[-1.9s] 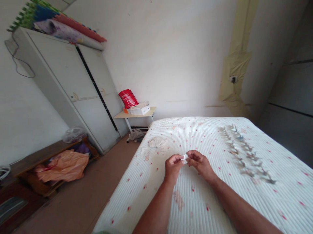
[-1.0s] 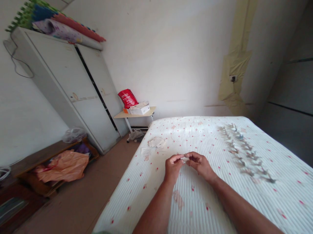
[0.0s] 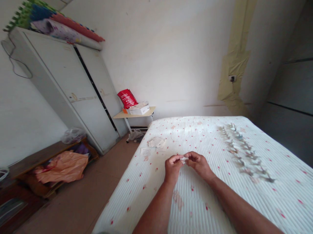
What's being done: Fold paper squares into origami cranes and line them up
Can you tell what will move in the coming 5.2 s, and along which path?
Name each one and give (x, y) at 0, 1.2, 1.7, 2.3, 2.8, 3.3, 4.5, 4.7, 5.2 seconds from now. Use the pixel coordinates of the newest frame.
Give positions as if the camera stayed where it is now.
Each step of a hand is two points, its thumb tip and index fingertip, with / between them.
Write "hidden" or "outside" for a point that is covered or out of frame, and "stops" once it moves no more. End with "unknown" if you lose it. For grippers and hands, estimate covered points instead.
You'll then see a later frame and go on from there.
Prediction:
small pale origami paper: (184, 159) (184, 160) (185, 160) (187, 165) stops
left hand: (184, 161)/(184, 157) (183, 160)/(183, 159) (183, 161)/(183, 160) (185, 167)/(187, 168) (185, 167)/(185, 168) stops
right hand: (186, 161)/(186, 158) (188, 162)/(186, 155) (188, 162)/(187, 157) (193, 166)/(189, 164) (192, 165)/(191, 164) (194, 165)/(192, 163) (189, 168)/(191, 163) (193, 168)/(191, 163) (193, 166)/(191, 163)

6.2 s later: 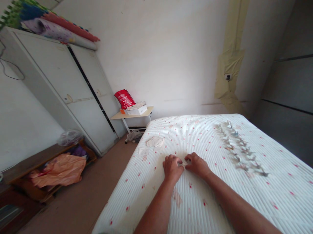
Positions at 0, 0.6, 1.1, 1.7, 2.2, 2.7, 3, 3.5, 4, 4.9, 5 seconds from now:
left hand: (181, 167)/(181, 164) (181, 167)/(181, 164) (180, 166)/(181, 164) (177, 163)/(179, 164) (177, 170)/(181, 168) (177, 172)/(183, 170) (177, 172)/(183, 170) (177, 173)/(184, 172) stops
right hand: (189, 166)/(186, 161) (189, 166)/(186, 161) (188, 164)/(187, 164) (184, 161)/(184, 165) (188, 168)/(185, 170) (187, 169)/(184, 171) (187, 169)/(184, 172) (186, 166)/(184, 170) (186, 166)/(184, 169) (191, 164)/(188, 166) (191, 164)/(187, 165)

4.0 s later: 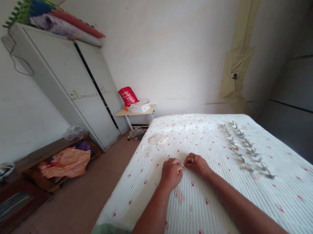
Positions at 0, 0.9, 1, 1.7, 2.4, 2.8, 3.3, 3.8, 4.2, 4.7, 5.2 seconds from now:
left hand: (179, 171)/(186, 171) (180, 172)/(186, 171) (180, 172)/(186, 171) (181, 172)/(187, 170) (181, 173)/(186, 171) (183, 171)/(186, 171) (182, 166)/(184, 168) (187, 172)/(185, 169) (184, 170)/(185, 168) (183, 171)/(186, 170) (182, 173)/(186, 170)
right hand: (188, 164)/(186, 167) (194, 163)/(191, 165) (194, 163)/(190, 164) (193, 163)/(190, 164) (189, 165)/(190, 163) (194, 162)/(189, 160) (189, 162)/(184, 164) (195, 165)/(186, 165) (192, 167)/(184, 166) (189, 167)/(187, 170) (189, 166)/(187, 168)

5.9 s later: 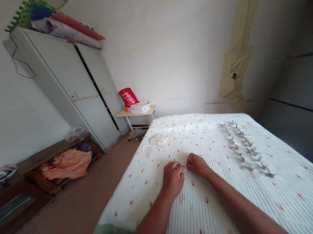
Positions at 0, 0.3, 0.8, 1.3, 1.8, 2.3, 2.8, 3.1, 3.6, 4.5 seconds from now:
left hand: (181, 174)/(187, 169) (182, 175)/(187, 171) (183, 175)/(187, 172) (183, 176)/(187, 171) (183, 175)/(187, 172) (178, 170)/(180, 169) stops

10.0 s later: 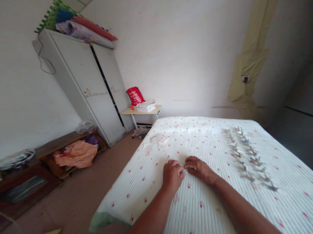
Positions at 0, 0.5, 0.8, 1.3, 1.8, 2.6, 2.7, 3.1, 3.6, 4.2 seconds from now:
left hand: (183, 173)/(185, 171) (181, 170)/(182, 172) (181, 170)/(182, 172) (180, 171)/(182, 171) (180, 168)/(182, 170) (179, 167)/(180, 169) (179, 167)/(181, 169) (179, 167)/(179, 167) (180, 169)/(177, 162) (180, 169)/(177, 162)

